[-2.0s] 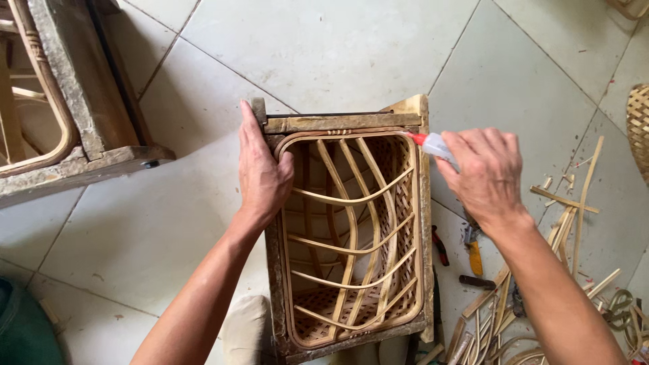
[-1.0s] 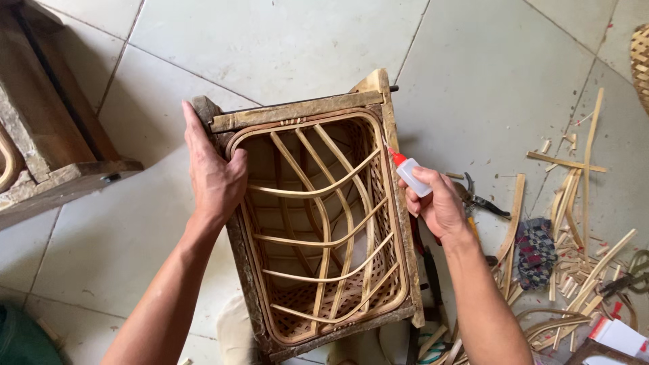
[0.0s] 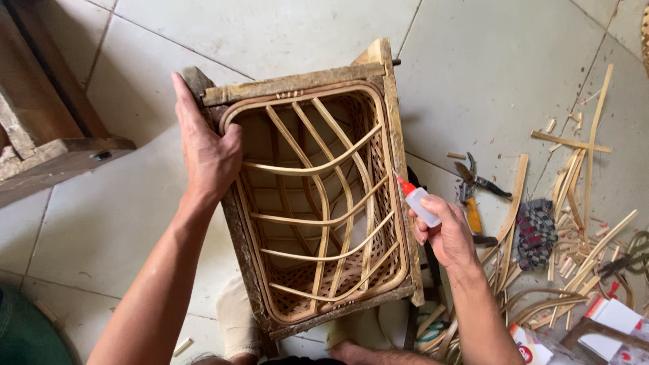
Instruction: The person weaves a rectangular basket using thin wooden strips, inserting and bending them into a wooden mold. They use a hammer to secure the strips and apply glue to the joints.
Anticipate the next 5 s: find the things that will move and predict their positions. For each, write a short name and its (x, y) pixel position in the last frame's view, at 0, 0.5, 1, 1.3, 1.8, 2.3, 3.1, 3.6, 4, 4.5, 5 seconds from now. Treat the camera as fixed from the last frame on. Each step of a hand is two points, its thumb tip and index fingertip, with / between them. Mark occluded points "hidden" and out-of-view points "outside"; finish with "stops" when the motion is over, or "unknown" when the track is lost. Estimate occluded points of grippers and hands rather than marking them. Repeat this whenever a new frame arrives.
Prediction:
small white glue bottle with red nozzle: (421, 205) (425, 235) (439, 278) (435, 275) (441, 308) (440, 303) (414, 301) (389, 299) (358, 302) (352, 306) (329, 303)
rectangular wooden mold holding a woven basket: (312, 197) (312, 196) (315, 192) (314, 190) (315, 188) (336, 156) (328, 158) (335, 158) (328, 159) (328, 162) (319, 159)
left hand: (227, 128)/(169, 72) (226, 129)/(169, 78) (224, 134)/(173, 81) (223, 132)/(172, 80) (228, 130)/(180, 78) (274, 51)/(266, 52) (264, 293)/(236, 240) (267, 289)/(236, 237) (265, 290)/(233, 239) stops
right hand: (430, 201)/(415, 209) (434, 233)/(418, 241) (446, 274)/(429, 274) (442, 275)/(427, 280) (448, 306)/(434, 311) (437, 316)/(452, 288) (415, 312)/(421, 288) (394, 312)/(397, 289) (365, 312)/(367, 291) (355, 317)/(358, 293) (329, 316)/(332, 293)

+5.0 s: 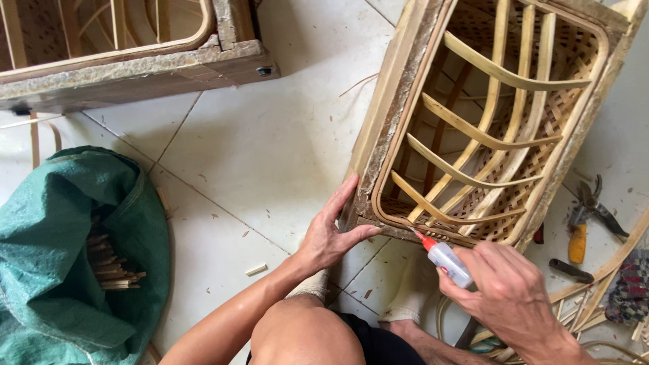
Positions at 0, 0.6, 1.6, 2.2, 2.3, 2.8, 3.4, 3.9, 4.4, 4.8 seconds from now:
small white glue bottle with red nozzle: (447, 262) (445, 252) (413, 172) (431, 136) (430, 136) (462, 87) (460, 65) (480, 26) outside outside
left hand: (375, 234)/(355, 176) (376, 233)/(356, 176) (367, 214)/(356, 179) stops
right hand: (442, 274)/(456, 252) (442, 266)/(452, 241) (434, 170)/(413, 150) (454, 128)/(434, 117) (454, 129)/(434, 117) (481, 81)/(465, 65) (481, 51)/(467, 41) (498, 21)/(485, 8) outside outside

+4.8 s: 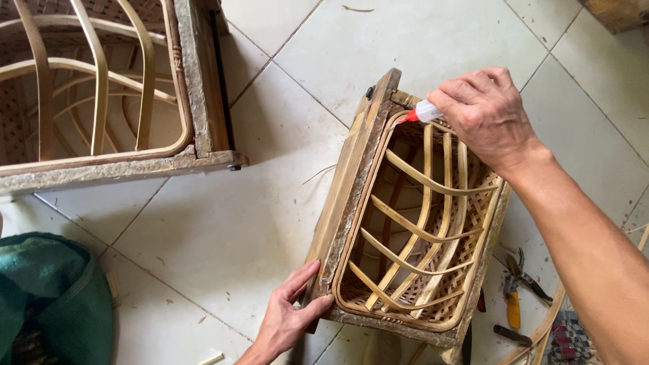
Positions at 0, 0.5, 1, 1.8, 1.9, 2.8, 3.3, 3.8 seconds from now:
small white glue bottle with red nozzle: (428, 111) (462, 137) (470, 142) (504, 162) (520, 165) (516, 228) (505, 239) (489, 272)
rectangular wooden mold holding a woven basket: (418, 218) (412, 221) (412, 222) (414, 221) (413, 220) (407, 219) stops
left hand: (329, 300)/(318, 262) (327, 301)/(318, 264) (327, 302)/(317, 263) (325, 301)/(315, 260) (323, 300)/(314, 260) (317, 297)/(308, 261) stops
right hand: (438, 107)/(433, 97) (455, 154)/(468, 130) (463, 155)/(477, 133) (500, 172)/(516, 155) (513, 174)/(530, 158) (529, 227)/(506, 234) (516, 240)/(496, 240) (500, 274)/(481, 274)

